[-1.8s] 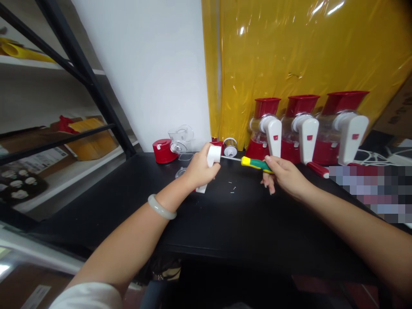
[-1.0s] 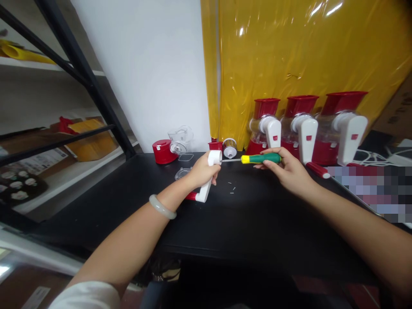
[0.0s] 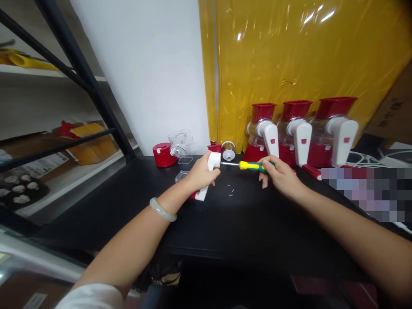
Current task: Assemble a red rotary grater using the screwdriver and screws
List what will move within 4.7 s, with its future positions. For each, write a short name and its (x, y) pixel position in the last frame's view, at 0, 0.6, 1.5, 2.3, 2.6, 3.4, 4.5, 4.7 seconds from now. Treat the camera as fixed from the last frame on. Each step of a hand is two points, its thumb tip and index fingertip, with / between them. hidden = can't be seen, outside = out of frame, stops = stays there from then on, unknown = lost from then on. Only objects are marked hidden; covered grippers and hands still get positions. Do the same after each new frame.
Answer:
green and yellow screwdriver: (249, 166) (237, 152) (237, 161) (239, 161) (240, 161) (243, 160) stops
white crank handle with red grip: (206, 181) (205, 172) (203, 179) (205, 179) stops
left hand: (218, 170)/(216, 162) (213, 146)/(213, 153) (214, 151)/(212, 158) (216, 151)/(214, 158) (217, 151)/(215, 158) (221, 151)/(218, 158) stops
right hand: (261, 160)/(260, 165) (247, 147)/(250, 145) (245, 155)/(246, 157) (248, 153)/(248, 159) (249, 151)/(249, 160) (255, 153)/(250, 154) (254, 148)/(253, 159) (257, 149)/(251, 159)

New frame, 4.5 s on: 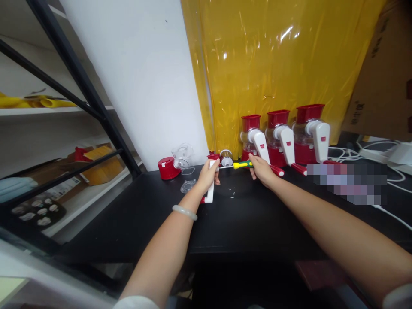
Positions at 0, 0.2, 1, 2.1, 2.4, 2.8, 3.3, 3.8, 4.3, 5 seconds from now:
left hand: (220, 159)/(218, 165) (221, 159)/(218, 165) (220, 158)/(218, 165) (214, 155)/(213, 160) (213, 154)/(212, 159) (214, 154)/(213, 158) (214, 156)/(213, 157) (214, 153)/(215, 161) stops
right hand: (248, 153)/(249, 163) (251, 154)/(247, 163) (250, 156)/(248, 160) (248, 152)/(246, 155) (246, 150)/(246, 156) (247, 148)/(250, 160) (248, 149)/(252, 165) (250, 151)/(251, 146) (242, 157)/(243, 155) (242, 152)/(247, 158)

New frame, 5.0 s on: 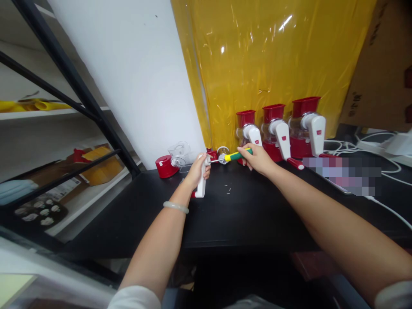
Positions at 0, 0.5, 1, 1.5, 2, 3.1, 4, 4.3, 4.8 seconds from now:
green and yellow screwdriver: (232, 156) (233, 156) (232, 152) (230, 156) (231, 156) (240, 156) (241, 167) (240, 167) (246, 155)
white crank handle with red grip: (202, 179) (202, 177) (202, 178) (200, 182) (200, 181) (201, 175) (207, 193) (207, 194) (205, 196)
small silver screw: (230, 189) (230, 189) (230, 189) (230, 189) (230, 189) (230, 189) (230, 189) (229, 188) (224, 171)
left hand: (208, 151)/(210, 160) (208, 152)/(208, 156) (204, 149)/(210, 156) (205, 153)/(208, 165) (206, 149)/(210, 158) (216, 157)/(214, 155) (221, 168)/(219, 171) (221, 170)/(220, 174) (231, 175)/(229, 170)
right hand: (236, 148)/(241, 154) (240, 144)/(246, 157) (240, 147)/(241, 143) (237, 154)/(238, 150) (235, 151)/(240, 153) (246, 146)/(249, 156) (240, 150)/(246, 158) (239, 149)/(246, 158) (255, 136)/(257, 147)

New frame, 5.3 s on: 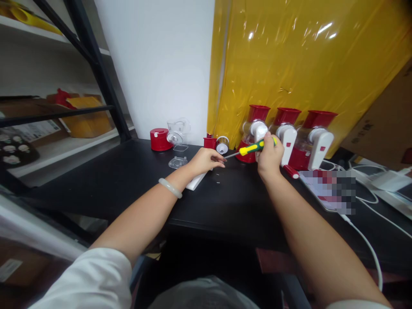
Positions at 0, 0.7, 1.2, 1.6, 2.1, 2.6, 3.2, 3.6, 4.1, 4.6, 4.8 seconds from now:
green and yellow screwdriver: (248, 149) (250, 150) (248, 151) (248, 152) (246, 152) (248, 150) (245, 149) (251, 139) (242, 144) (238, 146) (237, 146)
white crank handle with red grip: (198, 179) (198, 179) (198, 179) (198, 179) (198, 179) (198, 179) (198, 177) (200, 152) (196, 138) stops
small silver screw: (223, 159) (224, 163) (223, 163) (223, 163) (223, 164) (223, 161) (222, 158) (220, 136) (208, 137) hidden hidden
left hand: (225, 166)/(226, 162) (227, 167)/(225, 164) (227, 168)/(225, 166) (228, 168)/(225, 166) (227, 168)/(225, 166) (220, 156)/(222, 153) (212, 170)/(209, 158) (203, 145)/(202, 133) (210, 136)/(200, 129) stops
right hand: (269, 131)/(265, 144) (271, 130)/(265, 144) (267, 132)/(262, 145) (266, 133)/(261, 145) (262, 133)/(257, 144) (265, 132)/(262, 146) (260, 136)/(257, 147) (276, 131)/(267, 141) (266, 139)/(257, 142) (259, 140)/(252, 144) (259, 140)/(251, 144)

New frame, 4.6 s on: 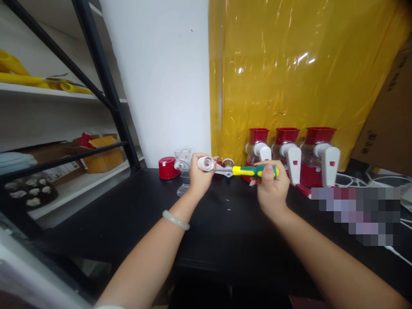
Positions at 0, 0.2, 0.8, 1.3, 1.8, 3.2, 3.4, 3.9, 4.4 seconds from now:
left hand: (218, 162)/(208, 158) (219, 163)/(208, 159) (219, 163)/(209, 159) (218, 164)/(209, 159) (215, 168)/(211, 160) stops
right hand: (266, 164)/(259, 168) (265, 164)/(258, 168) (264, 164)/(258, 167) (261, 164)/(257, 167) (261, 160)/(257, 165) (260, 165)/(257, 163) (259, 164)/(257, 164) (257, 162)/(253, 163) (261, 160)/(252, 163)

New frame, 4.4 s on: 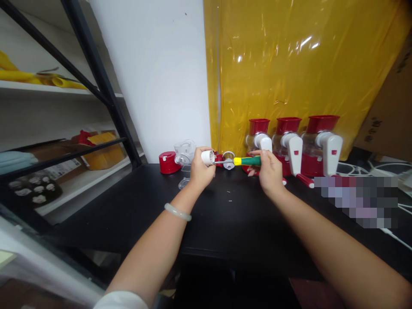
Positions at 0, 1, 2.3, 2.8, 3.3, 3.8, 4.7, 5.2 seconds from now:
green and yellow screwdriver: (244, 161) (243, 162) (245, 161) (244, 164) (245, 170) stops
white crank handle with red grip: (206, 163) (205, 163) (210, 166) (210, 187) (210, 192) stops
left hand: (213, 163)/(211, 151) (212, 164)/(210, 151) (214, 166)/(213, 151) (216, 175)/(217, 162) (219, 181)/(220, 168) (218, 181)/(219, 168) (218, 184)/(221, 171) (219, 185)/(221, 172)
right hand: (261, 151)/(252, 154) (254, 153)/(251, 149) (262, 150)/(255, 154) (256, 159)/(254, 156) (255, 161)/(258, 164) (256, 165)/(255, 166) (258, 160)/(254, 167) (255, 168)/(252, 167)

